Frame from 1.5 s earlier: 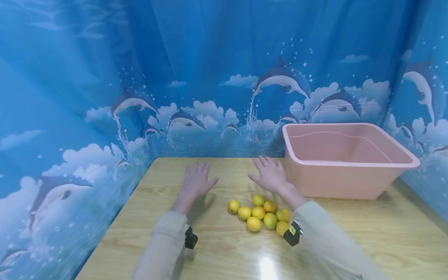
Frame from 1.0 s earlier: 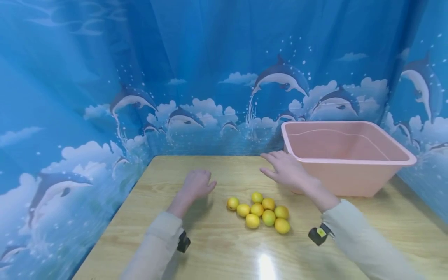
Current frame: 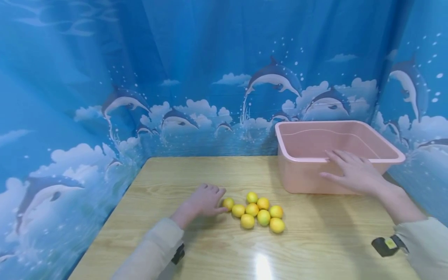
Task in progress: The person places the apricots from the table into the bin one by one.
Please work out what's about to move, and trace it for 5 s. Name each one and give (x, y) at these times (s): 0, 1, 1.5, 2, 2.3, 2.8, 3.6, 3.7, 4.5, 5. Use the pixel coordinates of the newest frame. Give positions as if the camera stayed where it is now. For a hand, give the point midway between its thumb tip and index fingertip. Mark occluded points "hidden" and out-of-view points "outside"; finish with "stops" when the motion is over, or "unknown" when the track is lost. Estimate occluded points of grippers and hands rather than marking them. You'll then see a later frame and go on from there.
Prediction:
yellow apricot: (228, 205) (228, 206) (229, 202) (236, 189) (246, 182) (258, 169) (271, 155) (274, 153) (295, 146) (304, 144)
left hand: (226, 200) (229, 208) (229, 205) (238, 191) (248, 184) (261, 171) (272, 157) (275, 155) (296, 147) (304, 145)
right hand: (323, 163) (343, 167) stops

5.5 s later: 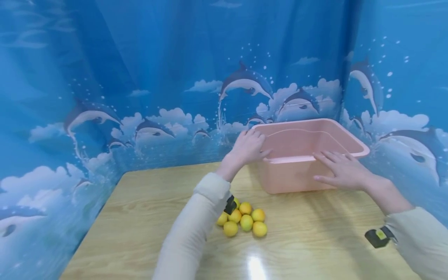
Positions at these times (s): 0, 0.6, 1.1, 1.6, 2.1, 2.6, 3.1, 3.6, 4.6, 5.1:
yellow apricot: (236, 203) (236, 203) (236, 203) (236, 203) (236, 203) (235, 203) (234, 201) (234, 194) (252, 166) (262, 154)
left hand: (267, 146) (239, 163) (231, 179) (232, 193) (232, 203) (234, 204) (232, 202) (232, 197) (251, 168) (261, 155)

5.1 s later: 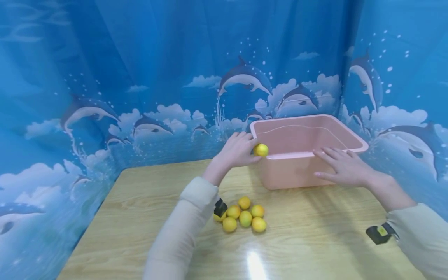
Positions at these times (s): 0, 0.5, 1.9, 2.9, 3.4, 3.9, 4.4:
yellow apricot: (261, 150) (273, 143) (269, 154) stops
left hand: (260, 152) (271, 144) (266, 147) (240, 184) (242, 195) (242, 203) (245, 203)

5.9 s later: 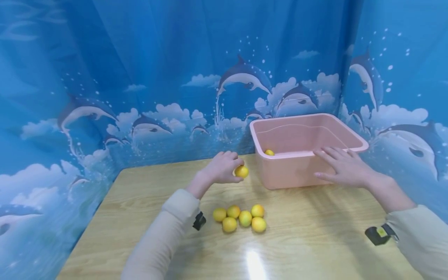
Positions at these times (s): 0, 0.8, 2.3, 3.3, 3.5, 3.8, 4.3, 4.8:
yellow-orange apricot: (242, 172) (248, 153) hidden hidden hidden hidden hidden hidden
left hand: (242, 174) (250, 154) (275, 139) (261, 157) (260, 165) (260, 181) (258, 203) (258, 207)

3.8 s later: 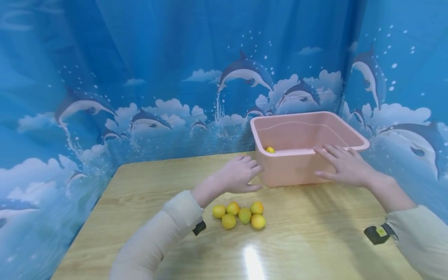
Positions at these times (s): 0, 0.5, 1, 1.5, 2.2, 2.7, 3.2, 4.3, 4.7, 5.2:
yellow-orange apricot: (257, 208) (257, 208) (257, 208) (258, 209) (259, 195) (259, 172) (264, 153) (278, 140) hidden hidden
left hand: (261, 179) (259, 200) (258, 205) (259, 209) (258, 196) (259, 174) (265, 153) (277, 142) (273, 138) (255, 158)

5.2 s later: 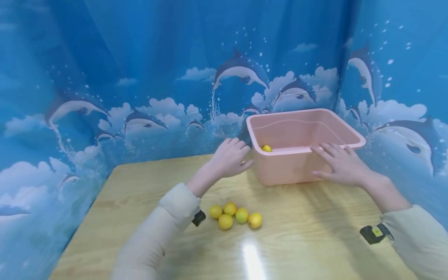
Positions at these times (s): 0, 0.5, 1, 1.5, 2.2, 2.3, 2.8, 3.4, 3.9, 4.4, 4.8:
yellow apricot: (255, 220) (255, 220) (255, 220) (256, 221) (262, 215) (262, 212) (260, 192) (259, 172) (261, 157) (268, 146) (270, 141)
left hand: (251, 158) (250, 187) (254, 216) (255, 224) (261, 217) (260, 215) (259, 196) (260, 175) (262, 159) (269, 148) (271, 145)

